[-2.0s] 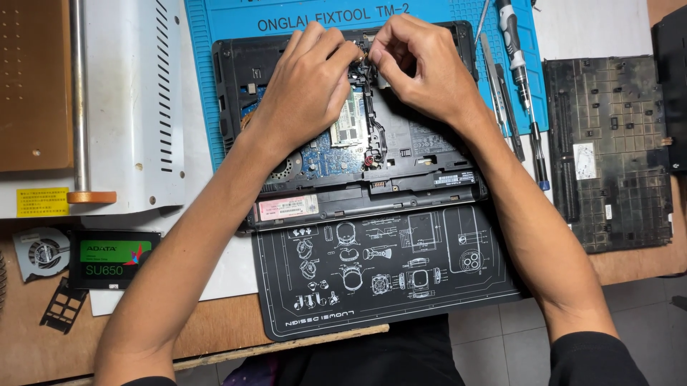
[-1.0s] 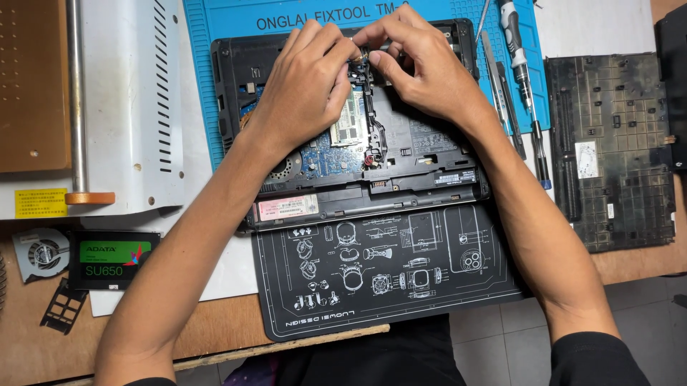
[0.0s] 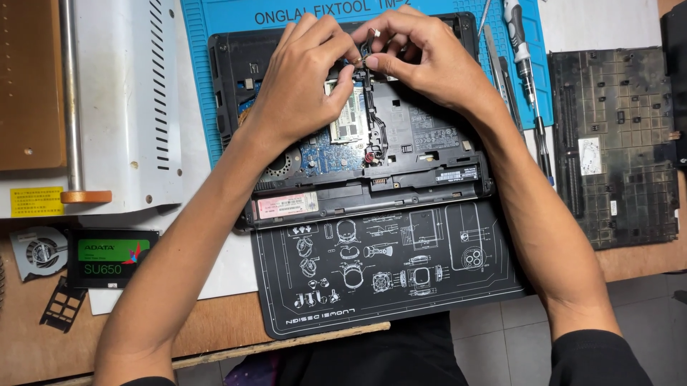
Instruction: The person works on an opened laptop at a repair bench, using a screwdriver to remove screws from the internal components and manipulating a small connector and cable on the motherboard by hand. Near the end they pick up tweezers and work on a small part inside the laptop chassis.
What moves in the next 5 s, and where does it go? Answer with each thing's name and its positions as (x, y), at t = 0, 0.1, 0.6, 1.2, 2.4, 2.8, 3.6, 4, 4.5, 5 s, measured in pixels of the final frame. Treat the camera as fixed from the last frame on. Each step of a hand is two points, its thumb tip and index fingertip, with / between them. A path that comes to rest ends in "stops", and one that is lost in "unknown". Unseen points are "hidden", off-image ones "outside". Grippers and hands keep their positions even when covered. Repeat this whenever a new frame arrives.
thin black cable with white connector: (361, 59) (361, 57) (357, 60) (358, 71) stops
left hand: (348, 64)/(349, 65) (348, 62)/(348, 61) (343, 61)/(342, 62) (344, 72)/(339, 74) stops
right hand: (364, 58)/(357, 42) (365, 51)/(366, 51) (370, 65)/(362, 56) (364, 64)/(375, 57) (379, 74)/(372, 66) (361, 72)/(372, 71) (361, 70)/(364, 58) (364, 66)/(372, 64) (378, 70)/(379, 67) (371, 69)/(371, 67)

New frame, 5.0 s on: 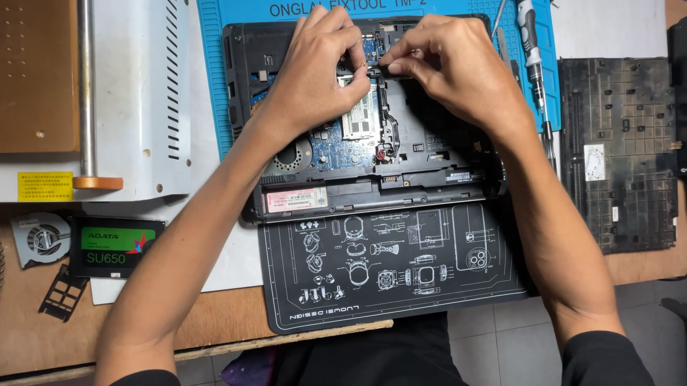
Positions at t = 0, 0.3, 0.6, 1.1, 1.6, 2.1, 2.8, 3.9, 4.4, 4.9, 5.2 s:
thin black cable with white connector: (376, 69) (375, 68) (369, 70) (372, 67) (363, 64) (363, 60) (364, 62) (373, 60) (373, 57) stops
left hand: (360, 70)/(354, 73) (361, 71)/(354, 73) (360, 70)/(355, 72) (359, 65)/(352, 71) (359, 69)/(347, 69) (355, 62)/(346, 63) (356, 62)/(351, 68) (362, 58)/(353, 61) (365, 56)/(359, 59) (374, 60)/(362, 59) (373, 57)/(357, 60)
right hand: (388, 67)/(388, 65) (385, 61)/(390, 66) (385, 60)/(376, 61) (375, 52)/(377, 37) (381, 64)/(378, 62) (366, 56)/(369, 55) (375, 57)/(381, 37) (385, 38)/(378, 8) (377, 41)/(367, 15) (377, 41)/(375, 35) (383, 37)/(370, 8)

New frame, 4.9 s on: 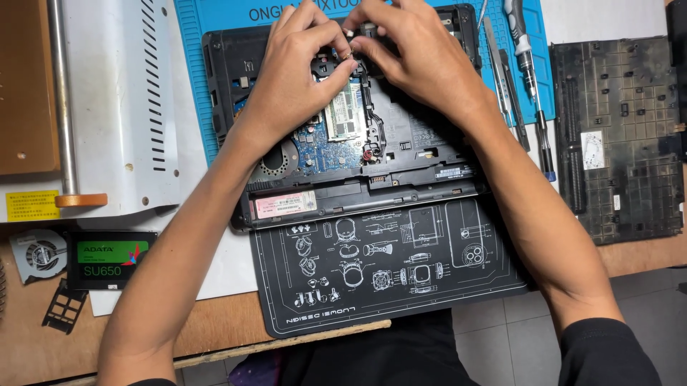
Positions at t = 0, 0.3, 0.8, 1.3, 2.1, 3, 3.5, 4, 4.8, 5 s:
thin black cable with white connector: (353, 53) (355, 53) (352, 45) (357, 56) (366, 58) (366, 57) (366, 59) (363, 53) (358, 54) (355, 55)
right hand: (355, 39)/(353, 33) (361, 35)/(345, 6) (361, 42)/(358, 34) (363, 55)/(372, 59) (384, 55)/(383, 57) (376, 50)/(392, 58) (386, 56)/(383, 59) (375, 48)/(377, 50) (362, 56)/(372, 54) (358, 52)/(367, 50)

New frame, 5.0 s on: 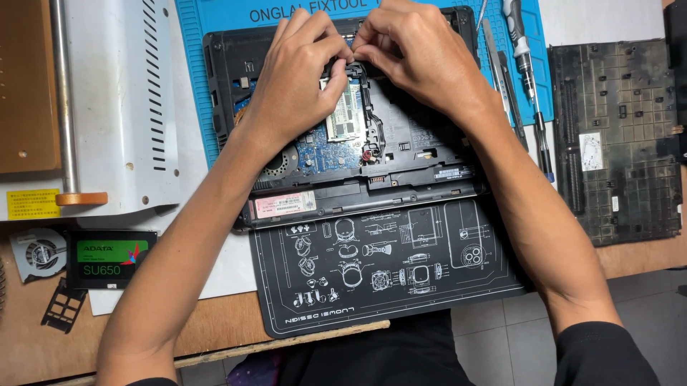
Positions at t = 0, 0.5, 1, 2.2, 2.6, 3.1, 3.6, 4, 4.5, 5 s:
thin black cable with white connector: (354, 57) (355, 57) (358, 50) (359, 49) (365, 40) stops
left hand: (340, 59)/(341, 66) (340, 59)/(343, 66) (340, 59)/(344, 63) (340, 59)/(345, 63) (341, 61)/(344, 62) (341, 59)/(346, 62) (327, 69)/(353, 43) (328, 61)/(350, 46) stops
right hand: (357, 53)/(366, 52) (359, 55)/(365, 53) (373, 49)/(369, 47) (369, 47)/(371, 51) (367, 23)/(368, 31) stops

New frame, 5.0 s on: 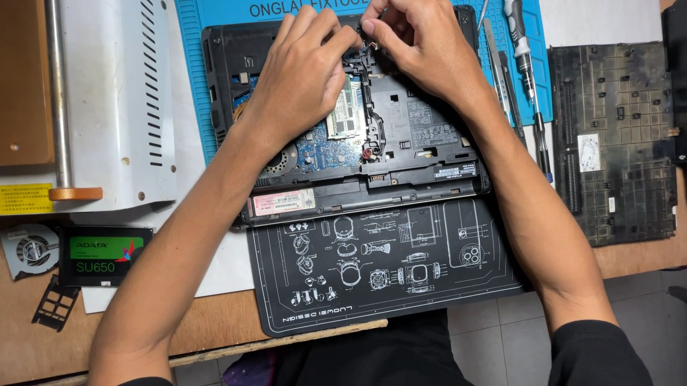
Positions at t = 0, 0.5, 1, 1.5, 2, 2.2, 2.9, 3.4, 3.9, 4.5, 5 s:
right hand: (367, 21)/(370, 31) (367, 23)/(369, 31) (366, 23)/(369, 29) (367, 24)/(370, 29) (367, 27)/(367, 24) (366, 27)/(365, 19) (367, 27)/(367, 18) (369, 26)/(369, 19) (364, 28)/(367, 22) (373, 18)/(369, 20) (380, 8)/(371, 12)

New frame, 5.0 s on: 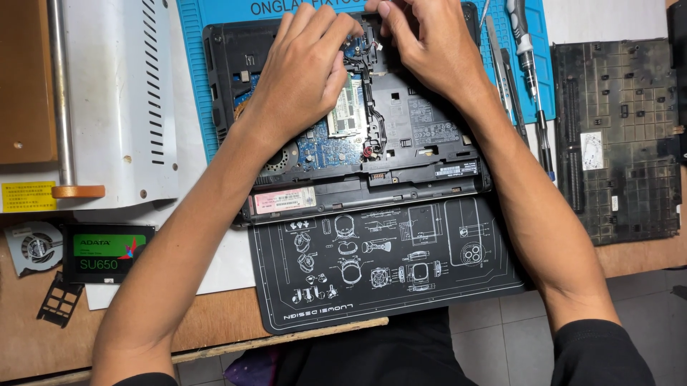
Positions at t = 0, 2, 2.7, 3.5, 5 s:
thin black cable with white connector: (371, 35) (365, 24) (357, 26) hidden hidden
small wireless card: hidden hidden hidden (357, 16) (351, 32)
left hand: (331, 54)/(352, 40) (351, 42)/(360, 21) (350, 41)/(348, 48) (358, 43)/(344, 56) (331, 7)/(339, 57)
right hand: (381, 5)/(372, 9) outside outside (359, 13)/outside (359, 47)/(356, 26)

